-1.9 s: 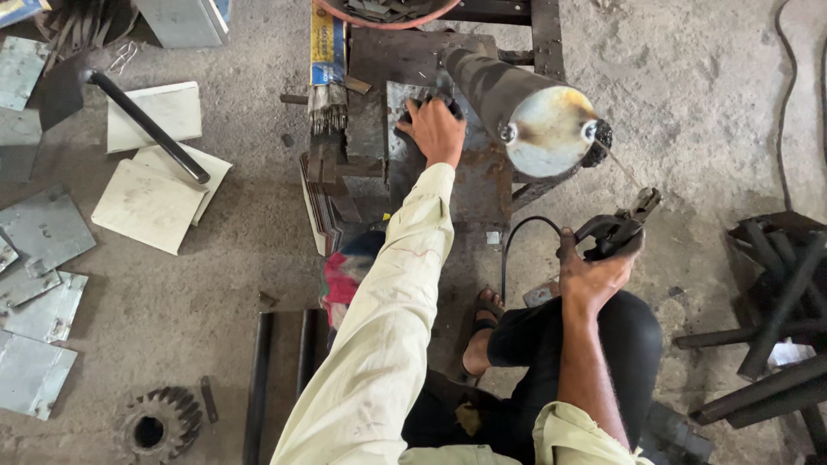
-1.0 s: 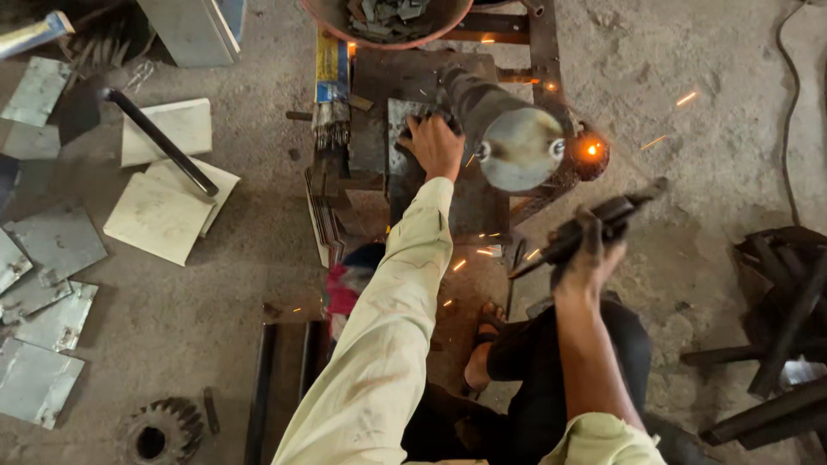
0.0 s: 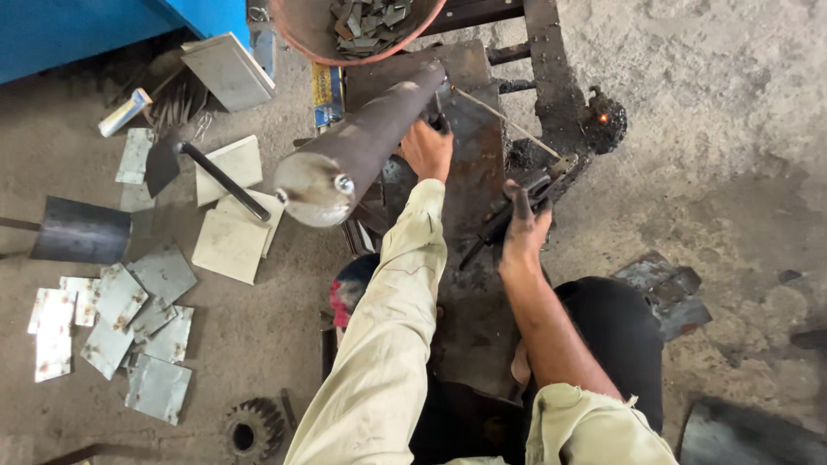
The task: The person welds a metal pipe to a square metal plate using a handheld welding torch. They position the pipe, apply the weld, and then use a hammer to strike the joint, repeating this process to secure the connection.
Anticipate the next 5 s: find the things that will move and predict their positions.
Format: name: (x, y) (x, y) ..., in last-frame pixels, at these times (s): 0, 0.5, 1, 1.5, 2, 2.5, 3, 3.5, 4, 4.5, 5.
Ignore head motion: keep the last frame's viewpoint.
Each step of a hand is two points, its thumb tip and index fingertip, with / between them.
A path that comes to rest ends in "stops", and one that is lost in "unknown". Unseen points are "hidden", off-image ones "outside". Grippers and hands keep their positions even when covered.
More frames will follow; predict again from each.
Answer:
welding electrode holder with rod: (523, 200) (523, 196) (524, 194) (519, 189) (523, 190) (534, 206) (533, 203) (558, 203) (564, 212) (540, 179) (521, 185)
capped metal pipe joined to a rusty square plate: (381, 132) (381, 132) (381, 132) (381, 132) (381, 132) (381, 132) (381, 132) (397, 149) (396, 142) (413, 130) (413, 130)
left hand: (445, 120)/(422, 112) (442, 120)/(426, 122) (442, 119)/(427, 126) (446, 134)/(429, 127) (446, 127)/(438, 127) (443, 127)/(437, 127) (442, 119)/(435, 123) (427, 162)/(405, 148) (402, 203)/(388, 202) (406, 208)/(381, 208) (399, 209)/(393, 206)
right hand: (513, 186)/(520, 185) (504, 187)/(517, 182) (505, 183)/(515, 179) (501, 184)/(509, 183) (507, 184)/(512, 185) (535, 186)/(533, 184) (544, 186)/(531, 180) (565, 186)/(556, 183) (535, 208)/(566, 187) (499, 196)/(555, 175) (487, 198)/(528, 178)

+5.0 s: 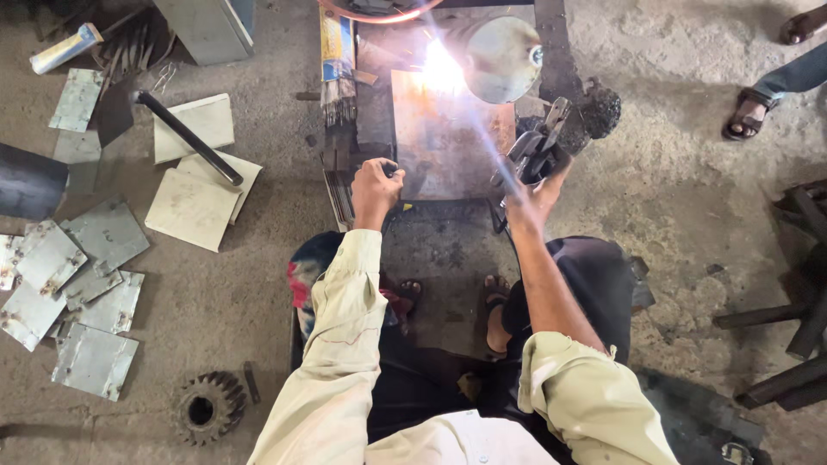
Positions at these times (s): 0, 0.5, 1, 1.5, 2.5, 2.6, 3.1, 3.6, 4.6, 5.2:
welding electrode holder with rod: (536, 149) (551, 145) (551, 143) (556, 151) (538, 155) (539, 153) (531, 159) (561, 163) (531, 158) (531, 160)
right hand: (503, 158)/(542, 143) (524, 153)/(555, 136) (521, 150)/(550, 132) (528, 157)/(561, 146) (511, 159)/(547, 142) (514, 167)/(547, 147) (498, 161)/(532, 139) (554, 151)/(575, 143) (523, 146)/(537, 142) (526, 144)/(533, 142)

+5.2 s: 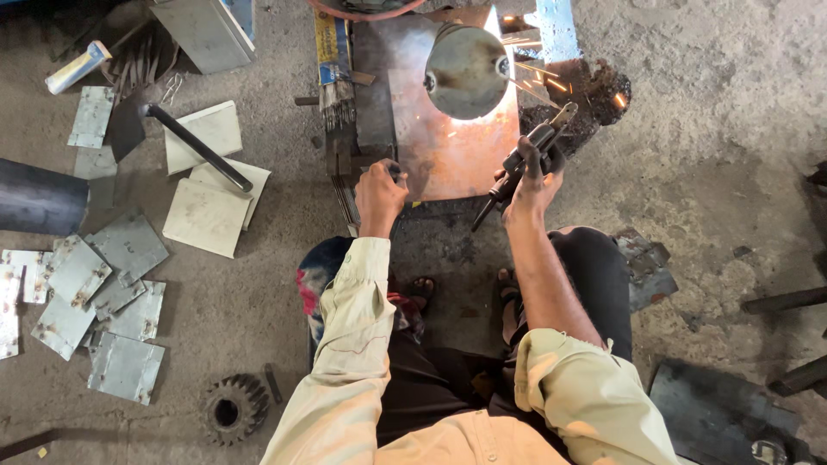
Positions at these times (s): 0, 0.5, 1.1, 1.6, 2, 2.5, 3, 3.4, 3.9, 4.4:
welding electrode holder with rod: (532, 155) (544, 154) (705, 320) (621, 335) (605, 346) stops
capped metal pipe joined to a rusty square plate: (463, 84) (463, 84) (423, 95) (526, 132) outside (713, 411) outside (683, 450) (716, 452) (716, 452)
square steel plate with a tab: (643, 269) (643, 269) (643, 269) (643, 269) (643, 269) (643, 269) (643, 269) (643, 269) (643, 269) (655, 285)
left hand: (405, 175)/(395, 171) (405, 172)/(396, 171) (370, 90)/(401, 89) (495, 82)/(499, 88) (773, 321)/outside (520, 190)/(512, 145) (519, 201)/(517, 176) (511, 215)/(512, 193) (464, 226)/(467, 214) (424, 232)/(423, 213)
right hand: (526, 140)/(534, 137) (541, 142)/(544, 143) (751, 340)/(721, 320) (680, 348)/(663, 343) (656, 386)/(672, 339) (649, 414)/(645, 414) outside outside/(602, 462) (575, 346)/(572, 340) (603, 316)/(583, 312)

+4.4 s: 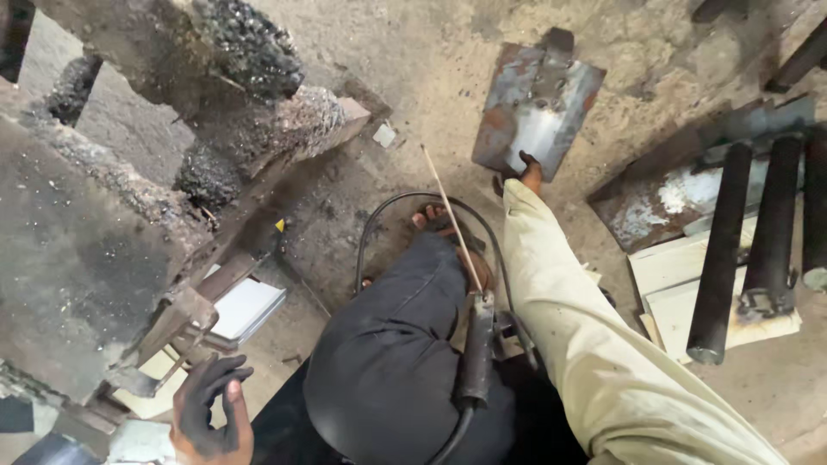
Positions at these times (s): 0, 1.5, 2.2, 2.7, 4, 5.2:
square steel plate with a tab: (538, 110) (158, 421) (185, 379) (177, 314) stops
dark metal pipe: hidden outside outside outside (339, 451) outside
left hand: (233, 378)/(211, 361) (244, 353)/(246, 322) (185, 421)/(159, 438) (342, 461)/outside (380, 372)/(377, 372) (278, 415)/(261, 408)
right hand: (528, 141)/(508, 151) outside (413, 355)/(395, 344) (431, 375)/(412, 352) (474, 333)/(456, 317) (419, 402)/(399, 378)

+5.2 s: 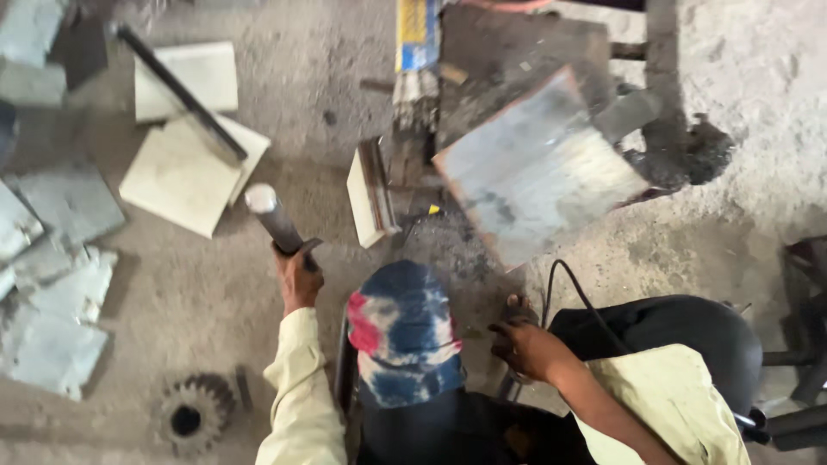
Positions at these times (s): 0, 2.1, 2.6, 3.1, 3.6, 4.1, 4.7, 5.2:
dark metal pipe: (284, 232) hidden (744, 188) (567, 163) (598, 182) outside (439, 53) (453, 31)
small metal ring: hidden hidden hidden (586, 266) (594, 268) (661, 116) (635, 65) (641, 70)
left hand: (308, 261)/(312, 240) (628, 126)/(603, 90) (591, 152)/(573, 119) (499, 109)/(481, 99) (526, 112)/(496, 75) (543, 60)/(500, 6) (572, 76)/(563, 48) (577, 69)/(558, 53)
right hand: (495, 353)/(490, 325) (472, 283)/(472, 271) (533, 240)/(541, 226) (577, 239)/(534, 234) (548, 265)/(532, 245) (589, 135)/(621, 88) (575, 90)/(608, 50) (579, 91)/(618, 60)

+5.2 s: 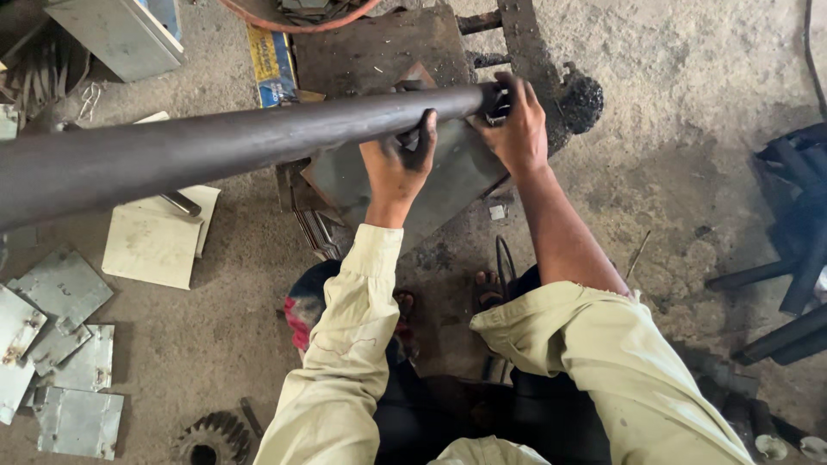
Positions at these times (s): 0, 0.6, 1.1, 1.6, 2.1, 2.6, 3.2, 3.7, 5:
welding electrode holder with rod: (648, 349) (648, 349) (648, 349) (648, 349) (648, 349) (648, 356) (729, 275) (592, 184) (560, 207)
dark metal pipe: (265, 139) (264, 163) (266, 161) (269, 159) (264, 155) (257, 149) (247, 153) (248, 155) (245, 165)
right hand: (473, 115)/(498, 79) (475, 112)/(494, 77) (477, 115)/(496, 77) (479, 118)/(511, 61) (669, 164)/(688, 147) (672, 368)/(644, 378) (774, 316)/(734, 268) (540, 205)/(621, 182) (507, 228)/(578, 202)

